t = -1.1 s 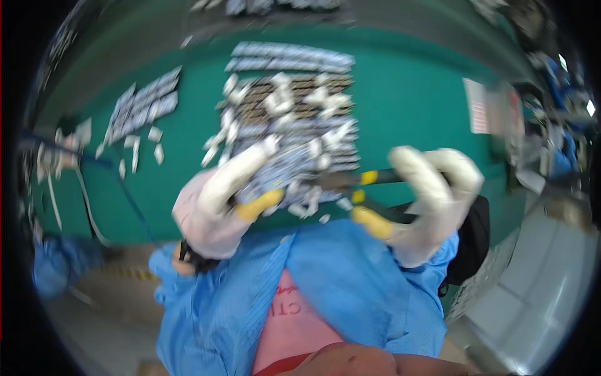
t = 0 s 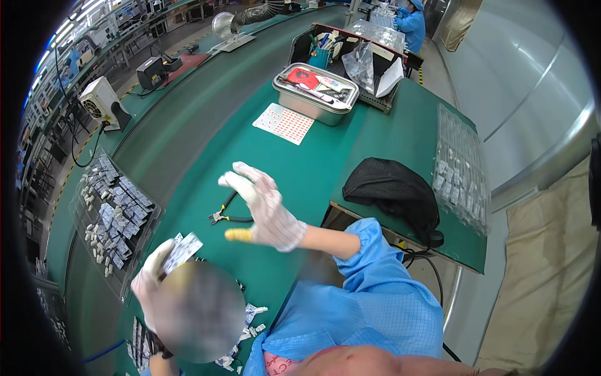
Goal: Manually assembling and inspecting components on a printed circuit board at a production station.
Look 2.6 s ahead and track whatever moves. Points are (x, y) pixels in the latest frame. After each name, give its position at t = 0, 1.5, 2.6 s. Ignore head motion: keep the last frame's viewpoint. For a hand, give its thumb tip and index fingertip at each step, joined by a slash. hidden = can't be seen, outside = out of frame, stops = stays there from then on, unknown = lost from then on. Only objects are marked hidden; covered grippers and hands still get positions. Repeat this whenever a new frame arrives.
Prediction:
small white circuit board strip: (182, 253) (218, 234) (128, 236)
left hand: (185, 264)/(167, 243) (221, 248)/(210, 228) (136, 276)/(101, 237)
right hand: (229, 238)/(232, 180) (239, 260)/(233, 235) (146, 223)/(133, 208)

